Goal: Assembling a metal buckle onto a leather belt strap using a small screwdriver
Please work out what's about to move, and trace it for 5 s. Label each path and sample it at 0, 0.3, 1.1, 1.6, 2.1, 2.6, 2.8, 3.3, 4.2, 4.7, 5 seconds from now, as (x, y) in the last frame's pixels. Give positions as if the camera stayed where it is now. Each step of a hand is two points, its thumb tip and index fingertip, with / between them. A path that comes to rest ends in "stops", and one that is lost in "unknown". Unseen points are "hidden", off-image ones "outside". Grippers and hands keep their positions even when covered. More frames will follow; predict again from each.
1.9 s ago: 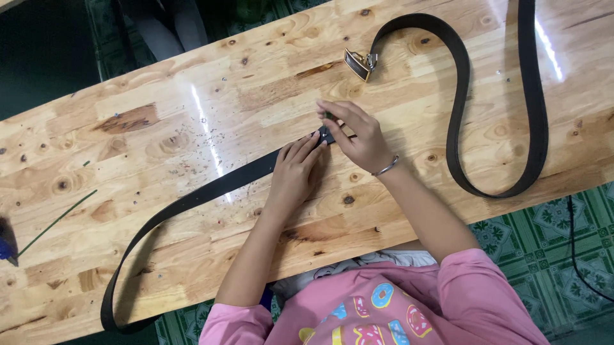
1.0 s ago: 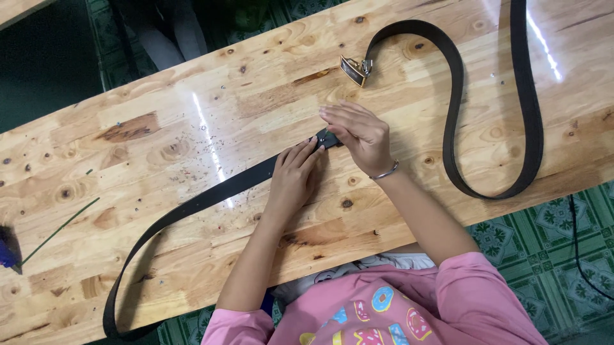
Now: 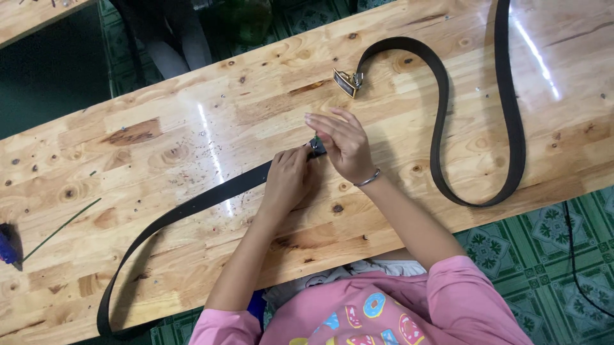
small green screwdriver: (315, 142) hidden hidden (311, 141) (315, 138) (314, 138) (319, 137) (318, 135) (319, 132) (316, 129) (325, 125)
left hand: (310, 163)/(311, 151) (311, 155)/(311, 150) (314, 152)/(312, 145) (314, 150)/(311, 148) (313, 150)/(314, 146) (311, 150)/(313, 146) (313, 149)/(314, 145) (311, 149)/(313, 146) (296, 143)/(291, 128) (297, 145)/(294, 132) (296, 146)/(296, 133)
right hand: (318, 134)/(303, 122) (312, 144)/(295, 128) (314, 143)/(294, 123) (316, 139)/(295, 128) (315, 130)/(311, 117) (315, 132)/(305, 122) (321, 128)/(315, 117) (326, 139)/(309, 119) (327, 135)/(308, 117) (318, 132)/(306, 115) (317, 129)/(313, 113)

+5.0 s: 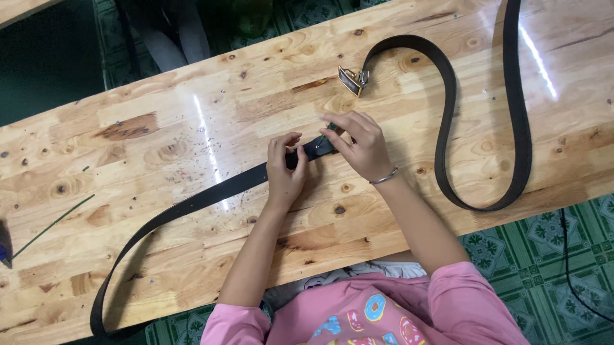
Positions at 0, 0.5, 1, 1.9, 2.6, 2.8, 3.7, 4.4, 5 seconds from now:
small green screwdriver: (331, 127) (320, 132) (321, 131) (311, 138) (310, 139) (315, 138) stops
right hand: (322, 131)/(319, 115) (315, 135)/(308, 124) (313, 136)/(307, 119) (308, 139)/(298, 129) (309, 141)/(299, 129) (308, 141)/(301, 129) (315, 133)/(301, 124) (312, 140)/(306, 125) (310, 139)/(304, 128)

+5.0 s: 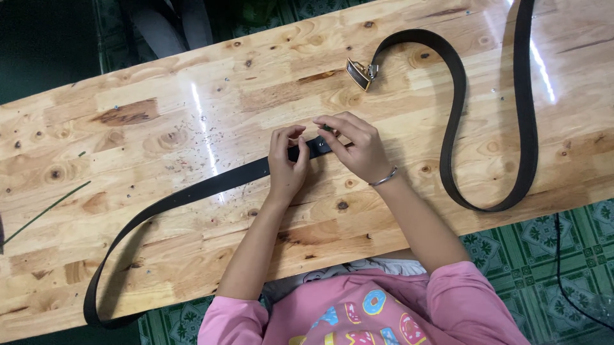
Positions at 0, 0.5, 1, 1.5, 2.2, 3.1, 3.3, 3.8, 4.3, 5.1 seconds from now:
black leather belt with holes and silver buckle: (184, 196) (187, 196) (193, 188) (200, 192) (201, 197) (187, 198) (188, 194) stops
left hand: (299, 137)/(303, 127) (325, 143)/(323, 134) (326, 137)/(331, 128) (326, 134)/(331, 123) (328, 137)/(330, 120) (327, 139)/(324, 130) (324, 135)/(322, 129) (309, 143)/(323, 138) (266, 129)/(280, 123) (332, 152)/(320, 136)
right hand: (319, 131)/(313, 120) (317, 134)/(314, 124) (354, 113)/(347, 129) (375, 100)/(361, 128) (350, 123)/(344, 140) (324, 128)/(317, 117) (322, 133)/(311, 115) (314, 139)/(307, 130) (327, 130)/(318, 114) (321, 131)/(322, 123)

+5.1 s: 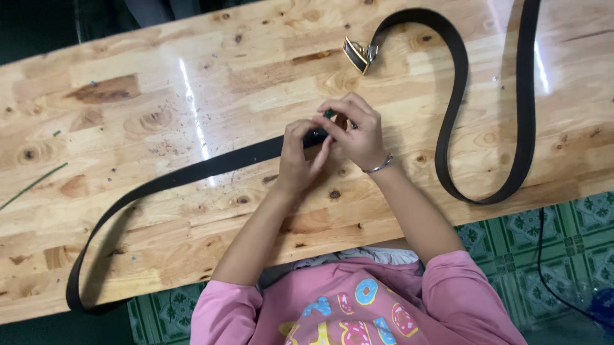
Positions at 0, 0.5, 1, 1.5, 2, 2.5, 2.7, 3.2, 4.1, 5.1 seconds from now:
small green screwdriver: (329, 115) (315, 123) (318, 121) (322, 123) (325, 126) (323, 128) (322, 127) (325, 124) (330, 114) (322, 116)
black leather belt with holes and silver buckle: (178, 177) (166, 181) (168, 180) (173, 177) (171, 177) (172, 176) (173, 176) (172, 180) stops
left hand: (328, 139)/(316, 122) (316, 128)/(312, 119) (316, 130)/(314, 115) (317, 131)/(316, 121) (319, 132)/(313, 123) (325, 136)/(317, 133) (324, 136)/(319, 128) (324, 143)/(316, 130) (328, 146)/(319, 116) (323, 132)/(321, 121)
right hand: (317, 116)/(318, 108) (318, 123)/(306, 113) (315, 123)/(309, 114) (312, 125)/(306, 113) (313, 127)/(311, 117) (311, 134)/(309, 122) (312, 132)/(311, 120) (313, 127)/(314, 117) (324, 118)/(320, 106) (320, 120)/(315, 109)

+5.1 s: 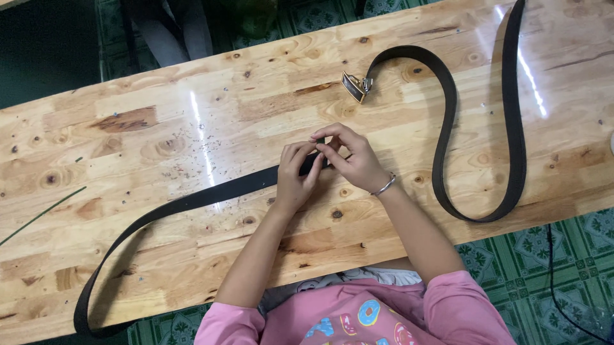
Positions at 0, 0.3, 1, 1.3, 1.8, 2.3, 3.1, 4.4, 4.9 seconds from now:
small green screwdriver: (320, 141) (326, 145) (318, 152) (321, 147) (323, 148) (319, 154) (320, 152) (316, 147) (322, 144)
right hand: (319, 144)/(314, 135) (319, 149)/(324, 137) (310, 158)/(307, 146) (313, 157)/(312, 137) (315, 152)/(319, 140) (315, 160)/(314, 149) (317, 156)/(310, 147) (314, 154)/(313, 139) (322, 150)/(316, 137)

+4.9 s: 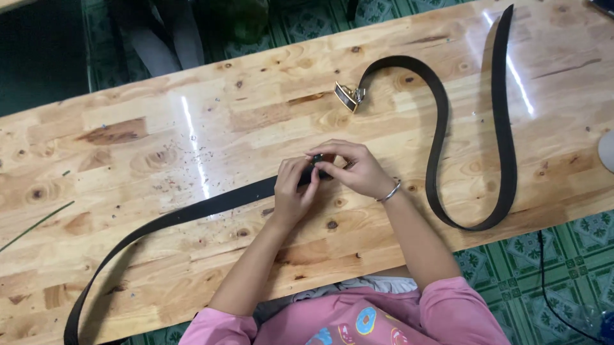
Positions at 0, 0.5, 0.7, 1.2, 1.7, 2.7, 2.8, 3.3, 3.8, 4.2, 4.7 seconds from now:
small green screwdriver: (317, 158) (318, 161) (316, 162) (317, 162) (319, 164) (315, 163) (316, 164) (318, 163) (318, 164) (329, 157) (322, 154)
left hand: (317, 169)/(315, 159) (315, 171)/(301, 152) (315, 174)/(299, 154) (317, 172)/(304, 152) (318, 173)/(310, 153) (315, 172)/(306, 151) (313, 171)/(303, 151) (319, 173)/(304, 151) (318, 174)/(305, 150) (330, 188)/(315, 150) (317, 184)/(308, 164)
right hand: (317, 164)/(309, 151) (314, 174)/(313, 152) (315, 169)/(307, 156) (316, 173)/(312, 148) (311, 175)/(308, 150) (311, 171)/(309, 154) (311, 171)/(307, 158) (312, 170)/(312, 155) (312, 170)/(306, 157) (315, 164)/(324, 150) (319, 163)/(317, 139)

